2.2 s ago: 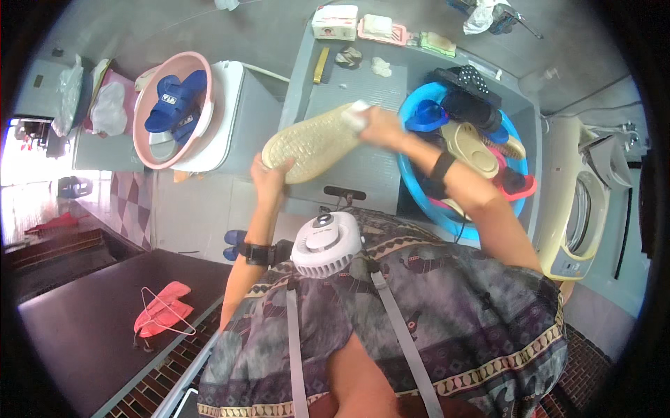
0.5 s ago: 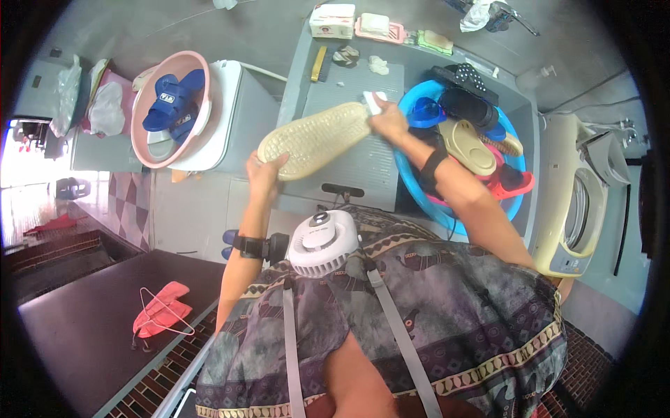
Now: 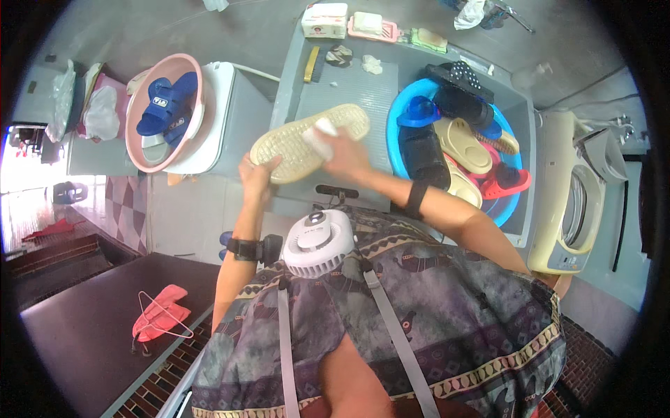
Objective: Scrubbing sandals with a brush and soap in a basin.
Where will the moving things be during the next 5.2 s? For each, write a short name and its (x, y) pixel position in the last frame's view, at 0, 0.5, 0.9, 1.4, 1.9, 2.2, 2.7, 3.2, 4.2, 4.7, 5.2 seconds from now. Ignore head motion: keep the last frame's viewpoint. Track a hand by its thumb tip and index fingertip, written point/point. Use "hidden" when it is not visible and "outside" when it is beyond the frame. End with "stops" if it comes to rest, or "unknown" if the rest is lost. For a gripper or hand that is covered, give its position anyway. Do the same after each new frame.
beige slide sandal: (308, 142) (306, 145) (307, 145) (303, 147) (309, 143) (309, 142) (319, 133) (323, 129) (326, 129) (317, 130) (316, 126)
white scrub brush: (320, 138) (332, 121) (304, 134) (298, 127) (285, 125) (298, 113) (297, 132) (347, 108) (382, 105) (352, 107) (322, 127)
left hand: (280, 158)/(268, 148) (281, 159)/(271, 150) (280, 161)/(270, 152) (280, 162)/(267, 154) (287, 160)/(275, 152) (291, 155)/(277, 150) (293, 162)/(275, 165) (296, 163)/(302, 148) (289, 163)/(299, 152) (297, 167)/(297, 154) (293, 168)/(291, 154)
right hand: (332, 154)/(327, 126) (338, 142)/(333, 112) (322, 144)/(310, 118) (317, 147)/(300, 122) (307, 143)/(290, 114) (323, 134)/(305, 100) (323, 148)/(304, 118) (355, 139)/(334, 105) (383, 118)/(374, 91) (352, 133)/(349, 96) (342, 141)/(331, 114)

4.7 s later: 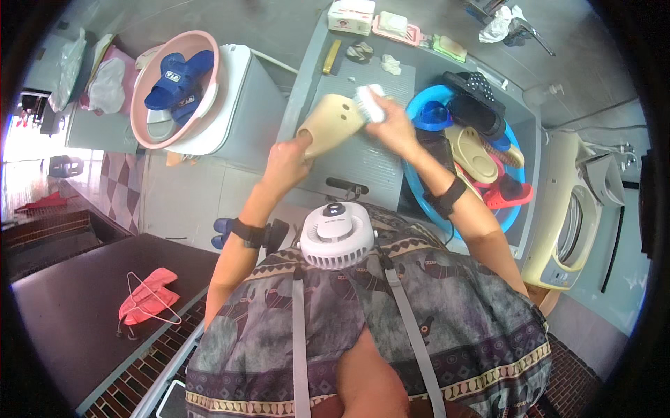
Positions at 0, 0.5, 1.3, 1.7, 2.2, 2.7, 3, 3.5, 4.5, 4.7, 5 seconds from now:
beige slide sandal: (333, 122) (332, 118) (336, 121) (337, 116) (336, 129) (343, 122) (344, 122) (341, 131) (347, 121) (342, 128) (344, 126)
white scrub brush: (370, 103) (338, 119) (356, 127) (341, 134) (364, 111) (330, 147) (327, 151) (334, 120) (308, 134) (355, 82) (403, 103)
left hand: (308, 157)/(310, 144) (303, 158)/(303, 144) (300, 161)/(306, 149) (304, 164)/(307, 149) (314, 162)/(324, 153) (314, 170)/(322, 163) (323, 167)/(328, 160) (323, 168)/(328, 161) (324, 163)/(329, 155) (325, 167)/(329, 159) (322, 169)/(326, 162)
right hand: (368, 129)/(368, 92) (356, 136)/(348, 108) (366, 154)/(353, 118) (359, 158)/(342, 122) (377, 138)/(359, 104) (352, 150)/(328, 131) (348, 153)/(324, 133) (349, 145)/(328, 124) (327, 140)/(317, 126) (364, 98)/(356, 83) (408, 113)/(399, 89)

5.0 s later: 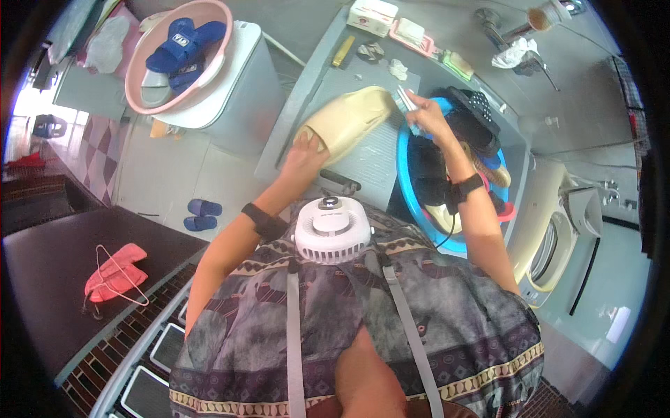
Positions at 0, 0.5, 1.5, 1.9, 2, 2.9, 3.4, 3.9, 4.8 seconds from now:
beige slide sandal: (345, 120) (343, 125) (336, 100) (329, 111) (318, 119) (322, 115) (318, 118) (324, 117) (315, 125)
white scrub brush: (407, 108) (423, 139) (410, 120) (319, 111) (359, 84) (377, 99) (328, 108) (372, 91) (330, 88)
left hand: (316, 160)/(321, 153) (270, 159)/(290, 134) (312, 142)/(307, 130) (295, 150)/(294, 140) (295, 149)/(294, 138) (294, 125)/(289, 120) stops
right hand: (411, 119)/(406, 95) (422, 149)/(422, 121) (406, 136)/(411, 108) (335, 131)/(324, 98) (358, 108)/(354, 81) (368, 112)/(372, 93) (344, 120)/(341, 101) (365, 111)/(358, 95) (339, 105)/(334, 88)

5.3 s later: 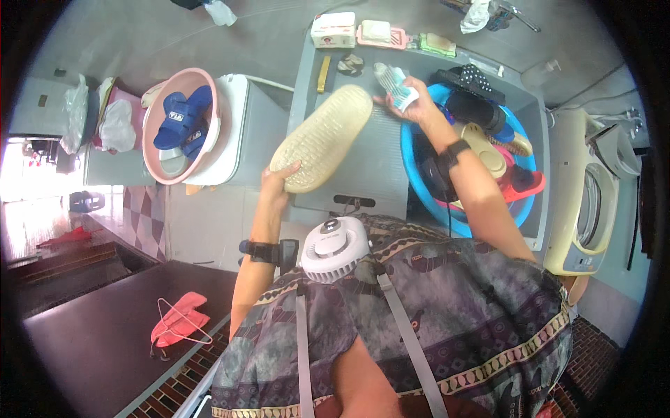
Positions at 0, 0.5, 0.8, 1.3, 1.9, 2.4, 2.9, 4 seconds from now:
beige slide sandal: (322, 138) (349, 98) (341, 104) (334, 100) (319, 104) (320, 108) (317, 104) (322, 113)
white scrub brush: (397, 87) (411, 58) (385, 63) (344, 63) (374, 67) (378, 65) (357, 67) (329, 68)
left hand: (300, 165)/(295, 154) (338, 147)/(318, 127) (346, 113)/(325, 90) (339, 92)/(326, 88) (320, 92)/(307, 79) (325, 96)/(309, 82) (319, 92)/(306, 78) (326, 112)/(317, 89)
right hand: (400, 84)/(386, 84) (422, 66)/(390, 54) (394, 82)/(363, 56) (358, 95)/(330, 56) (381, 85)/(360, 52) (378, 85)/(365, 50) (361, 95)/(335, 62) (348, 97)/(319, 62)

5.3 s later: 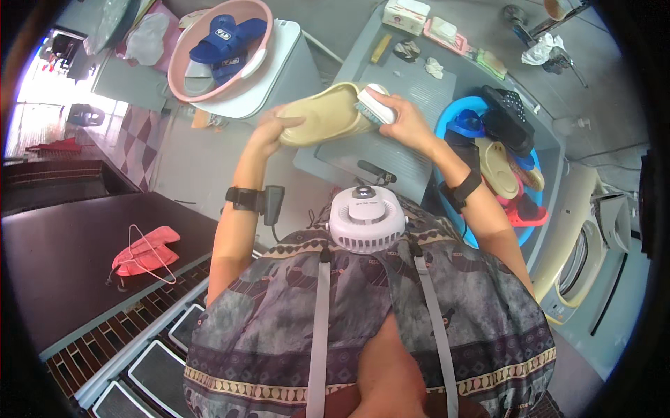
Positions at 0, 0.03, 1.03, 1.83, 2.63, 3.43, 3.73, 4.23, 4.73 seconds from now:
beige slide sandal: (327, 115) (330, 115) (407, 103) (408, 103) (410, 102) (398, 94) (387, 107) (385, 108) (391, 115)
white scrub brush: (375, 106) (377, 106) (416, 129) (417, 111) (422, 114) (462, 166) (457, 153) (435, 101) (413, 109)
left hand: (300, 110)/(305, 106) (308, 114)/(310, 109) (390, 156)/(409, 148) (396, 159)/(413, 151) (396, 161)/(418, 153) (400, 146)/(411, 133) (355, 152)/(359, 146) (405, 95)/(404, 91) (406, 133)/(408, 104)
right hand: (386, 129)/(370, 91) (387, 127)/(374, 90) (422, 147)/(422, 132) (419, 132)/(421, 117) (427, 135)/(427, 118) (453, 184)/(465, 161) (449, 171)/(458, 145) (429, 119)/(433, 93) (411, 128)/(406, 100)

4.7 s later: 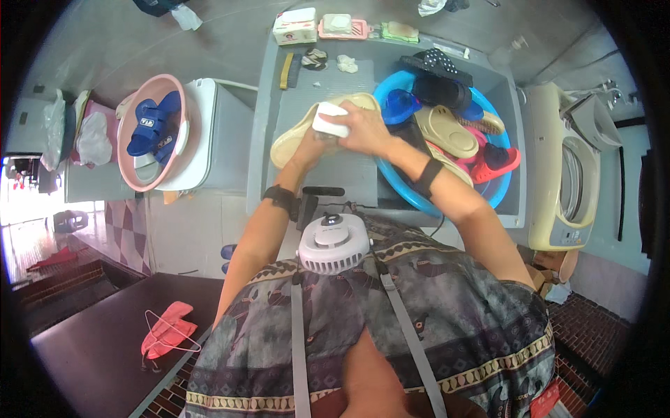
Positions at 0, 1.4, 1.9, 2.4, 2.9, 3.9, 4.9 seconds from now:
beige slide sandal: (319, 131) (319, 138) (324, 130) (327, 127) (323, 100) (374, 61) (343, 106)
white scrub brush: (331, 119) (324, 97) (365, 96) (421, 89) (447, 153) (447, 153) hidden
left hand: (339, 141)/(332, 112) (335, 141)/(334, 116) (340, 140)/(334, 113) (318, 157)/(317, 120) (301, 147)/(308, 120) (366, 63)/(369, 57) (331, 114)/(337, 103)
right hand: (340, 135)/(324, 111) (339, 115)/(331, 100) (362, 116)/(359, 98) (425, 109)/(418, 86) (458, 105)/(462, 72) (424, 35)/(414, 16) (345, 71)/(346, 71)

